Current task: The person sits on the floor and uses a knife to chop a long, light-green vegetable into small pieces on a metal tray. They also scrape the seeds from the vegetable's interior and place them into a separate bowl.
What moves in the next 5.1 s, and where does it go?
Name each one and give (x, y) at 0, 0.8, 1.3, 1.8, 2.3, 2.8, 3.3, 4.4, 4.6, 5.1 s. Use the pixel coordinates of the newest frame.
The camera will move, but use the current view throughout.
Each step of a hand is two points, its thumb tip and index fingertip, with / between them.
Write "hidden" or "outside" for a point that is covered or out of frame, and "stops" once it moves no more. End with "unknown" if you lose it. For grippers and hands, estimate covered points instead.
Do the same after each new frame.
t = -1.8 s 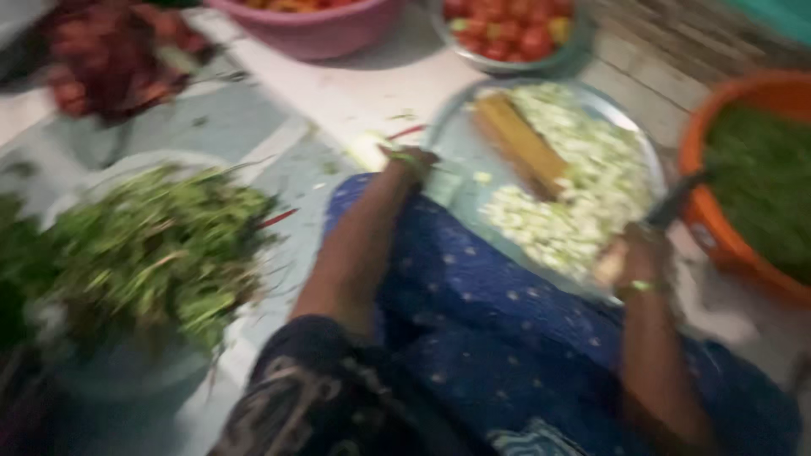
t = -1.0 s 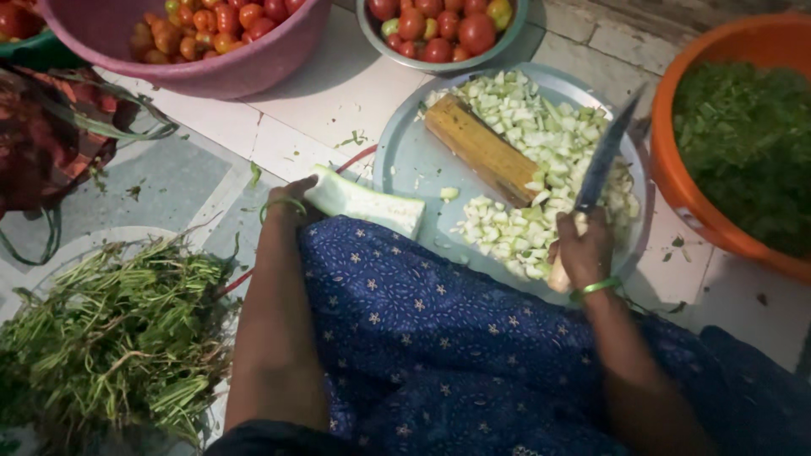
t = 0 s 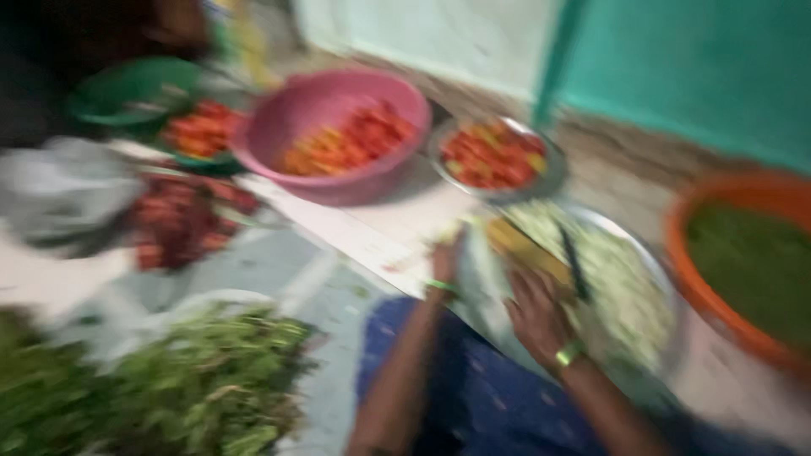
long light-green gourd half: (479, 281) (694, 366) outside outside outside outside outside outside outside outside
left hand: (462, 234)/(463, 223) (748, 209)/(704, 186) outside outside outside outside outside outside outside outside
right hand: (508, 300)/(512, 275) (709, 178)/(723, 162) outside outside outside outside outside outside outside outside

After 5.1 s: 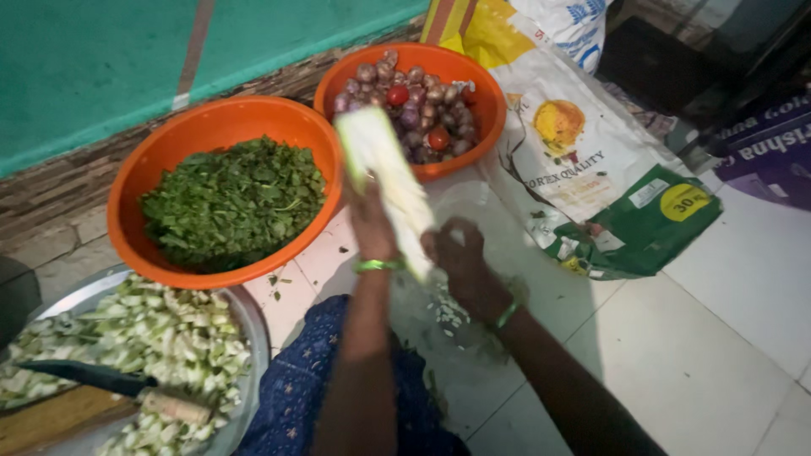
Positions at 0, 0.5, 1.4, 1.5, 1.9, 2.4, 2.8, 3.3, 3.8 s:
long light-green gourd half: (389, 190) (391, 181) (388, 187) (397, 190) (392, 181) (386, 182) (369, 176) (375, 177) (384, 180)
left hand: (374, 171)/(346, 160) (371, 190)/(360, 167) (361, 171)/(340, 157) (374, 176)/(352, 156) (376, 176)/(351, 157) (361, 172)/(329, 150) (343, 170)/(312, 151) (365, 174)/(333, 148) (359, 171)/(329, 149)
right hand: (448, 261)/(430, 253) (404, 223)/(397, 207) (431, 233)/(431, 230) (424, 198)/(417, 183) (431, 244)/(422, 233) (434, 199)/(423, 176) (437, 255)/(430, 247) (379, 174)/(372, 152) (428, 244)/(419, 239)

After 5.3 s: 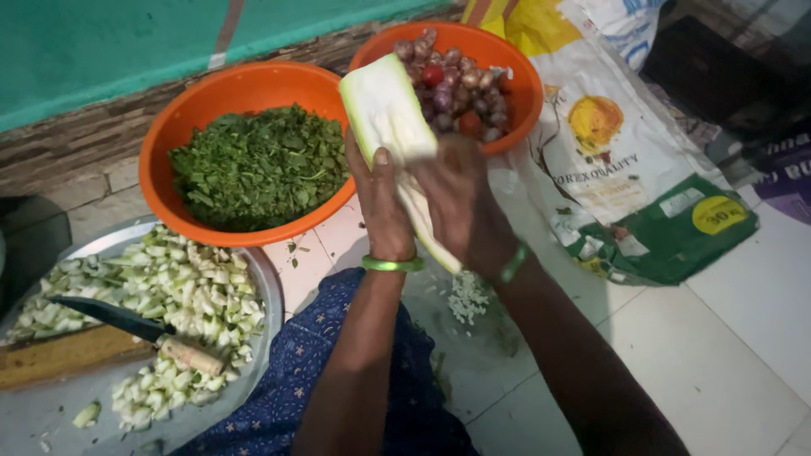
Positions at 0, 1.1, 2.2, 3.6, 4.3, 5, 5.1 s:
long light-green gourd half: (400, 155) (388, 128) outside outside outside outside outside
knife with wooden handle: (142, 329) (142, 329) (142, 329) (109, 341) outside outside outside
left hand: (380, 151)/(354, 118) (350, 128)/(309, 100) outside outside outside outside outside
right hand: (434, 192)/(414, 172) (489, 238)/(486, 232) (347, 240)/(340, 221) (145, 361)/(147, 341) (65, 401)/(49, 353) (28, 430)/(35, 394) (27, 436)/(30, 402)

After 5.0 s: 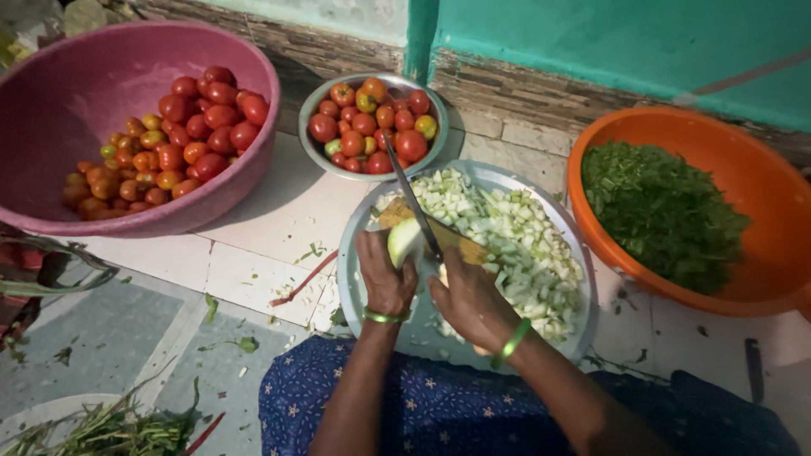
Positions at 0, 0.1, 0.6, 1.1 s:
long light-green gourd half: (407, 244) (404, 248) (399, 242) (395, 233)
knife with wooden handle: (431, 241) (427, 246) (422, 257) (419, 283)
left hand: (401, 255)/(388, 229) (399, 255)/(387, 232) (397, 259)/(385, 237) (418, 237)/(382, 197)
right hand: (435, 285)/(448, 262) (434, 289)/(445, 267) (422, 292)/(427, 267) (426, 312)/(432, 297)

